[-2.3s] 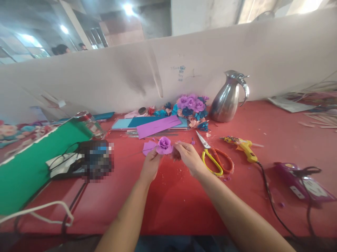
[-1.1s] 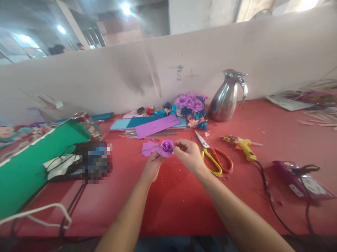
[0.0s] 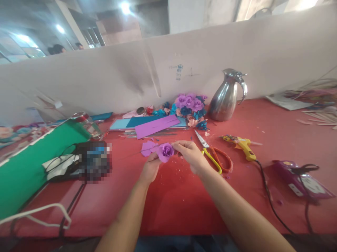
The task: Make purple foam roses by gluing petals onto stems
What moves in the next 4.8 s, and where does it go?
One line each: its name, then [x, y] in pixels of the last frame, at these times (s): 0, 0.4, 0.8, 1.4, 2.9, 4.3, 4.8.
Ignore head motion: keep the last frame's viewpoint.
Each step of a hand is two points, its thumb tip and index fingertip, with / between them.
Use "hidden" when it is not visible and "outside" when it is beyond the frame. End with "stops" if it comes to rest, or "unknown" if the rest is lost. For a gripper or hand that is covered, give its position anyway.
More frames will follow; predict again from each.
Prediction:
left hand: [166, 157]/[167, 154] [163, 158]/[163, 153] [164, 160]/[164, 158] [162, 156]/[162, 154] [162, 152]/[163, 150] [161, 153]/[161, 148] [161, 154]/[160, 149]
right hand: [171, 144]/[171, 151] [170, 146]/[170, 151] [169, 148]/[170, 153] [171, 143]/[171, 151] [172, 147]/[170, 149] [170, 150]/[170, 148] [168, 153]/[169, 150]

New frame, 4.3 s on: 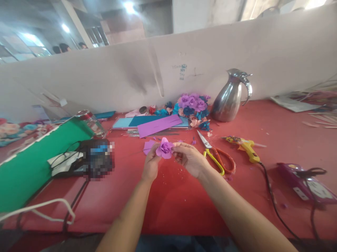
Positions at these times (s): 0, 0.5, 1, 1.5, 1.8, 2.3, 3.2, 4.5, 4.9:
left hand: [163, 152]/[164, 148] [163, 153]/[162, 148] [164, 154]/[165, 146] [165, 156]/[165, 146] [164, 154]/[163, 145] [165, 154]/[164, 148] [165, 152]/[163, 148] [167, 153]/[165, 152] [166, 153]/[164, 156]
right hand: [173, 149]/[173, 148] [171, 152]/[172, 150] [172, 154]/[171, 151] [173, 145]/[174, 153] [172, 145]/[172, 153] [170, 149]/[171, 149] [170, 148]/[172, 151] [171, 149]/[173, 154] [167, 154]/[168, 156]

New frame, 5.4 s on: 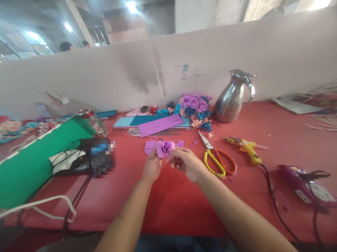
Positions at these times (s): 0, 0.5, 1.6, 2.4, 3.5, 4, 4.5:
right hand: [169, 152]/[169, 156] [168, 151]/[169, 154] [164, 155]/[166, 161] [173, 148]/[175, 151] [174, 150]/[173, 153] [172, 154]/[171, 153] [174, 150]/[174, 152]

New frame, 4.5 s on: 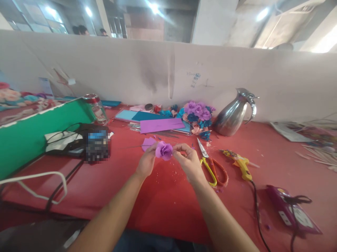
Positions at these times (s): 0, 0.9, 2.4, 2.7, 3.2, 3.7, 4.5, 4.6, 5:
left hand: [160, 150]/[163, 150] [161, 150]/[166, 150] [163, 151]/[165, 147] stops
right hand: [174, 151]/[173, 152] [176, 149]/[174, 152] [179, 145]/[177, 145] [181, 145]/[180, 151] [175, 147]/[175, 152] [169, 153]/[170, 154] [173, 149]/[173, 153] stops

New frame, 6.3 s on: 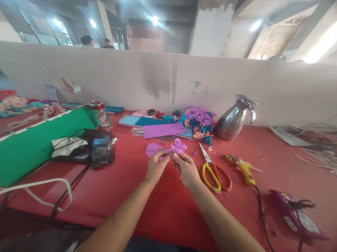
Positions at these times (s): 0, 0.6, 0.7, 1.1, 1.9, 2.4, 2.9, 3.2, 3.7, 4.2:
purple foam rose: [179, 147] [177, 147] [176, 149] [169, 155] [170, 149] stops
left hand: [172, 155]/[172, 155] [168, 153]/[168, 151] [171, 155]/[170, 151] [169, 155]/[170, 155] [164, 154]/[165, 153] [170, 155]/[168, 155] [169, 154]/[169, 152] [170, 155]/[171, 151] [171, 155]/[171, 153] [170, 154]/[170, 154]

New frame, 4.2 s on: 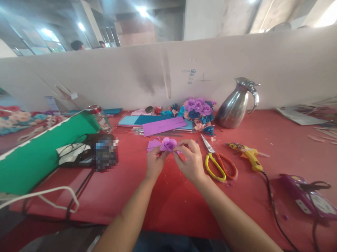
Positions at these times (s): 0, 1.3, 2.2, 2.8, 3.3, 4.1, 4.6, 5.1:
left hand: [170, 150]/[170, 150] [168, 149]/[168, 151] [166, 150]/[165, 149] [164, 150]/[165, 148] [162, 151]/[164, 148] [164, 150]/[164, 150] [165, 149]/[164, 150] [167, 151]/[166, 151]
right hand: [177, 151]/[174, 152] [177, 151]/[175, 152] [175, 152]/[173, 152] [173, 152]/[175, 161] [172, 154]/[174, 159] [170, 153]/[172, 161] [169, 154]/[173, 162] [167, 154]/[172, 162]

